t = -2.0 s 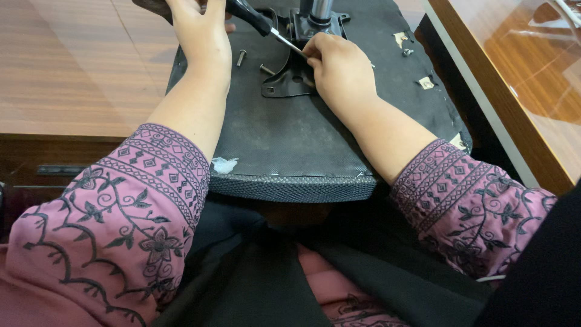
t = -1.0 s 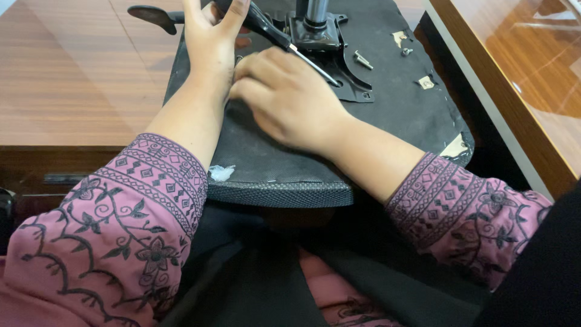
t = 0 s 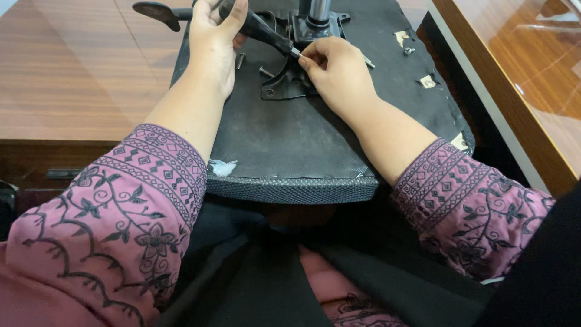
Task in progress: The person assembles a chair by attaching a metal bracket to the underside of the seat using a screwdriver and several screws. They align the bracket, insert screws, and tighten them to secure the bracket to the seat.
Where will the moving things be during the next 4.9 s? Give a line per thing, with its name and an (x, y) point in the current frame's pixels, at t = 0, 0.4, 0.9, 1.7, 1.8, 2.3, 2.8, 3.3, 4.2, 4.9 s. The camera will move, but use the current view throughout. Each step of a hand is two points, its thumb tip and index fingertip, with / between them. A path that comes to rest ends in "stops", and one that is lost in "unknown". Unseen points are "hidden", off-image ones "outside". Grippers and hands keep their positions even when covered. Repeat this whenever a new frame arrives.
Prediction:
black-handled screwdriver: (274, 39) (275, 32) (271, 35) (269, 32) (269, 30) (271, 37) (268, 47) (267, 61) (261, 44) (350, 38)
left hand: outside outside outside outside (223, 1)/outside (227, 8)/outside (226, 9)/(215, 8) (238, 46)/(227, 45) (271, 45)/(223, 2) (224, 94)/(214, 81)
right hand: (303, 61)/(306, 57) (316, 64)/(316, 64) (324, 78)/(315, 67) (317, 79)/(317, 70) (317, 77)/(315, 66) (317, 76)/(310, 64) (317, 79)/(311, 69) (312, 82)/(313, 75) (300, 82)/(291, 45) (346, 37)/(344, 25)

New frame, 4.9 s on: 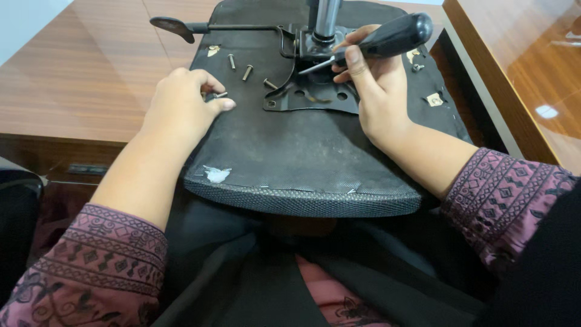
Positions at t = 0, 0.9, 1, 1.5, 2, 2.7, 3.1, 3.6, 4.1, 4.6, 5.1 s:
black-handled screwdriver: (356, 53) (353, 49) (353, 47) (313, 27) (305, 16) (282, 3) (288, 1) (279, 2) outside (281, 8) (282, 13)
silver screw: (221, 94) (254, 97) (257, 98) (275, 99) (277, 98) (285, 94) (284, 96) (282, 99) stops
left hand: (229, 104)/(218, 92) (269, 102)/(268, 92) (268, 99)/(271, 90) (270, 99)/(265, 82) (275, 102)/(274, 93) (287, 99)/(279, 96) (290, 96)/(285, 93) (289, 97)/(278, 90) (260, 39)/(254, 20) (240, 49)/(243, 49) (271, 69)/(273, 61)
right hand: (351, 51)/(350, 39) (347, 47)/(348, 33) (344, 45)/(347, 35) (308, 33)/(318, 13) (299, 15)/outside (283, 14)/outside (287, 12)/(279, 6) (277, 52)/(271, 39) (275, 59)/(273, 47) (273, 61)/(281, 56) (273, 63)/(291, 62)

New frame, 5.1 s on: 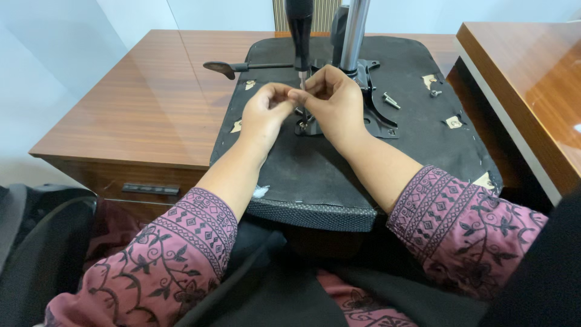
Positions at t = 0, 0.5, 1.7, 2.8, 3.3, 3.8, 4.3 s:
black-handled screwdriver: (301, 54) (241, 76) (250, 75) (267, 60) (286, 52) (291, 47) (286, 45)
left hand: (293, 98)/(295, 92) (260, 73)/(256, 65) (271, 75)/(263, 66) (275, 74)/(266, 47) (300, 69)/(289, 47) (296, 56)/(292, 53) (298, 59)/(289, 42)
right hand: (295, 94)/(309, 92) (294, 104)/(300, 97) (296, 131)/(291, 111) (298, 110)/(294, 109) (298, 108)/(294, 103) (297, 110)/(296, 105) (295, 109)/(298, 107)

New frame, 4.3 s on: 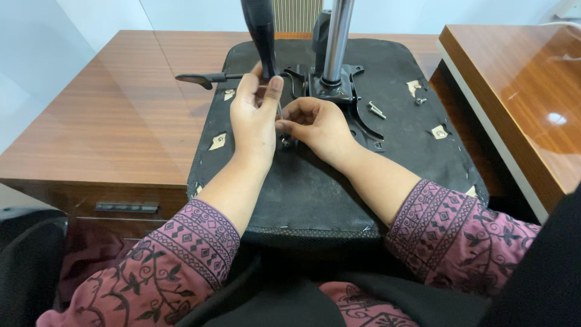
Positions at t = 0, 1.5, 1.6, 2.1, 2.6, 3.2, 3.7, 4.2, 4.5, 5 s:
black-handled screwdriver: (268, 62) (275, 65) (274, 64) (274, 63) (280, 62) (281, 65) (281, 67) (281, 67) (275, 69) (283, 69)
left hand: (281, 77)/(271, 58) (284, 87)/(276, 72) (285, 87)/(276, 71) (285, 90)/(273, 67) (288, 92)/(278, 67) (289, 93)/(279, 69) (292, 93)/(281, 70) (283, 91)/(279, 64) (288, 90)/(276, 68) (274, 84)/(283, 70)

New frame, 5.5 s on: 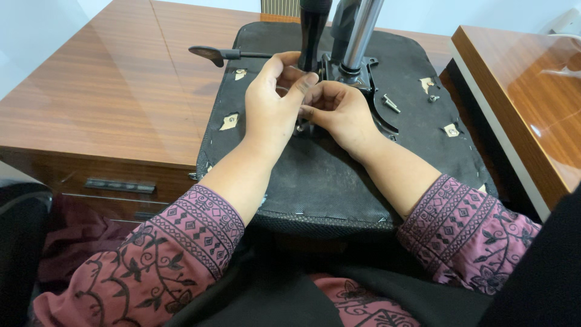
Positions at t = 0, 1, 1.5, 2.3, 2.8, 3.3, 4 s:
left hand: (316, 75)/(303, 57) (316, 77)/(305, 61) (306, 72)/(306, 52) (307, 78)/(305, 50) (309, 79)/(300, 55) (300, 75)/(299, 49) (315, 78)/(305, 55)

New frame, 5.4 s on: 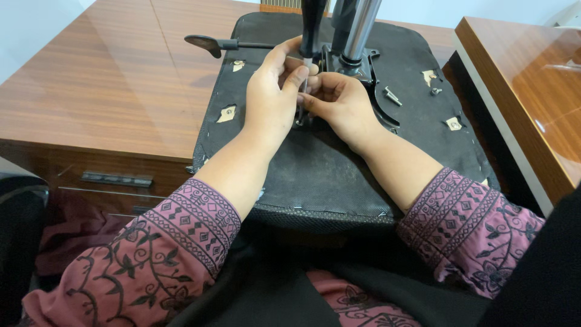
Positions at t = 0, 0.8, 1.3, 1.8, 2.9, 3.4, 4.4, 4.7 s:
left hand: (307, 69)/(306, 41) (315, 77)/(301, 47) (315, 76)/(299, 54) (309, 73)/(301, 51) (311, 70)/(304, 50) (310, 66)/(311, 44) stops

